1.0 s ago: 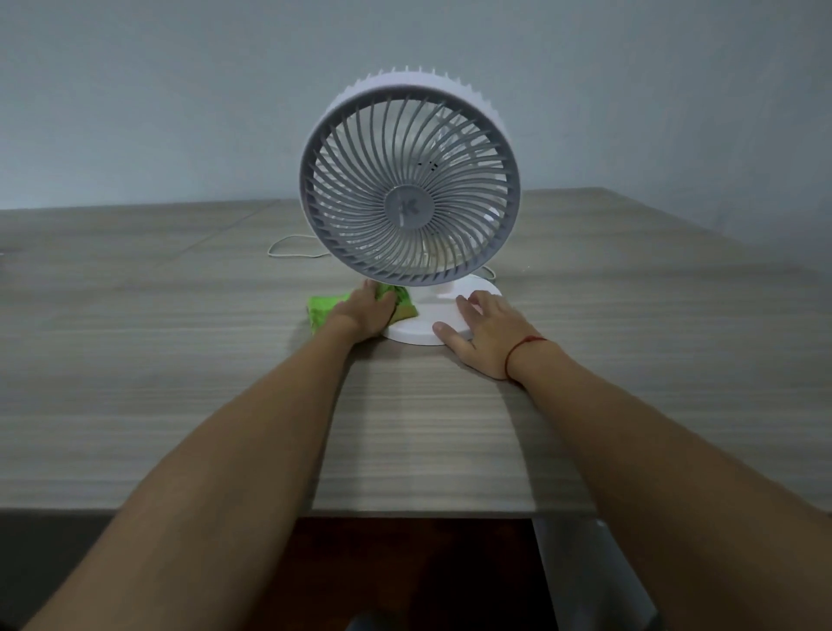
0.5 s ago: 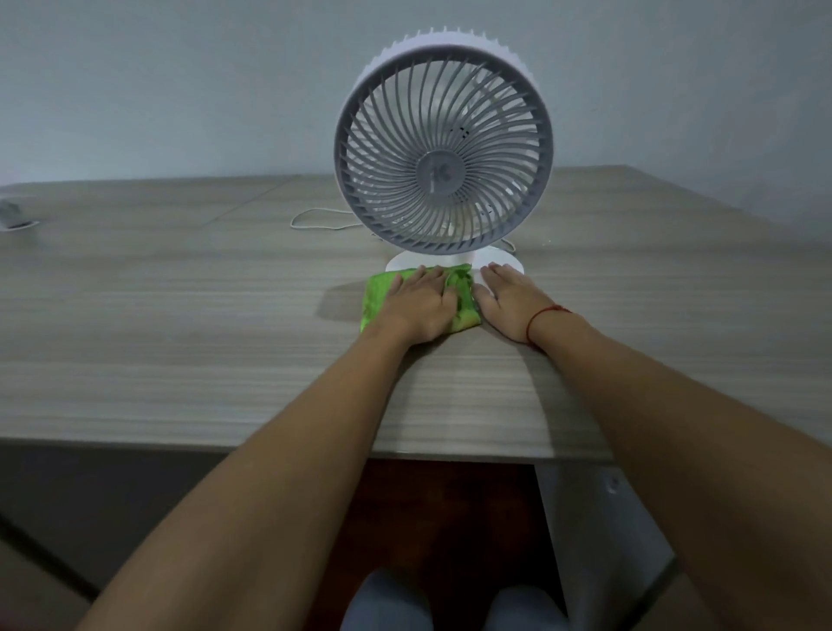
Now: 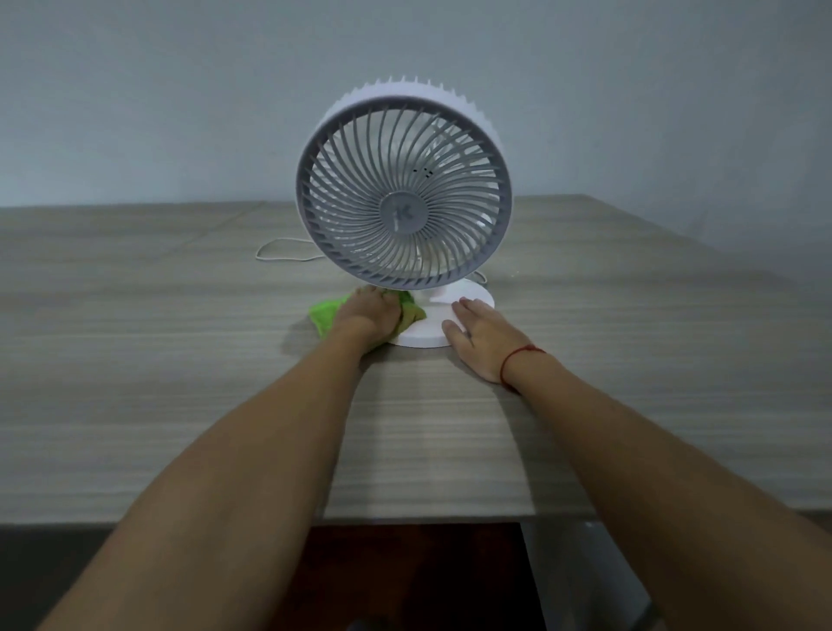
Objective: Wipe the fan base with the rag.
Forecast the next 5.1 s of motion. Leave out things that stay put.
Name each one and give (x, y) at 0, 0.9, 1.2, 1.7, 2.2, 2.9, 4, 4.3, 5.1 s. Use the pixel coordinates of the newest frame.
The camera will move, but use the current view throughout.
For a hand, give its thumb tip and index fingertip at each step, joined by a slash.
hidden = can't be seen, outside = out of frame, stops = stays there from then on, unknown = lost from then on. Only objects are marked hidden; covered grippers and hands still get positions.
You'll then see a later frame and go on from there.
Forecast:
green rag: (367, 314) (370, 316) (387, 317) (419, 334) (442, 321) (458, 307) (457, 304) (427, 328) (427, 335)
left hand: (386, 293)/(381, 291) (387, 294)/(378, 281) (414, 303)/(407, 297) (389, 297)/(383, 305) (378, 293)/(368, 315) (383, 312)/(377, 294) (383, 311)/(376, 293) (381, 313)/(376, 295) (382, 299)/(363, 332)
right hand: (447, 325)/(456, 304) (456, 320)/(456, 311) (461, 320)/(460, 318) (441, 290)/(458, 329) (469, 298)/(485, 304) (472, 292)/(471, 297) (443, 298)/(450, 300) (419, 321)/(412, 308) (456, 298)/(481, 298)

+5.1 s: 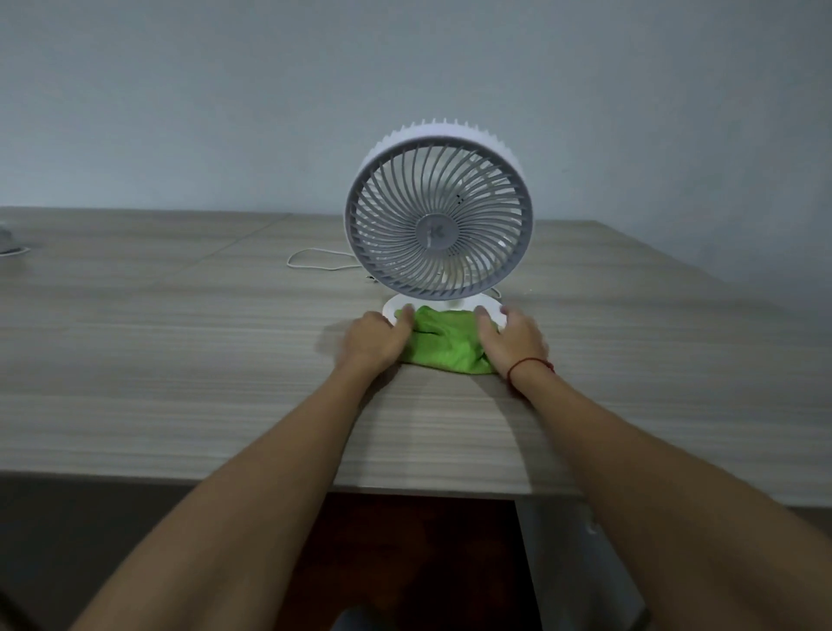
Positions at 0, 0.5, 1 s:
green rag: (447, 341) (431, 351) (266, 384)
left hand: (409, 307)/(388, 336) (405, 332)/(393, 327) (234, 373)/(221, 342)
right hand: (476, 309)/(497, 311) (433, 328)/(450, 330) (307, 353)/(315, 324)

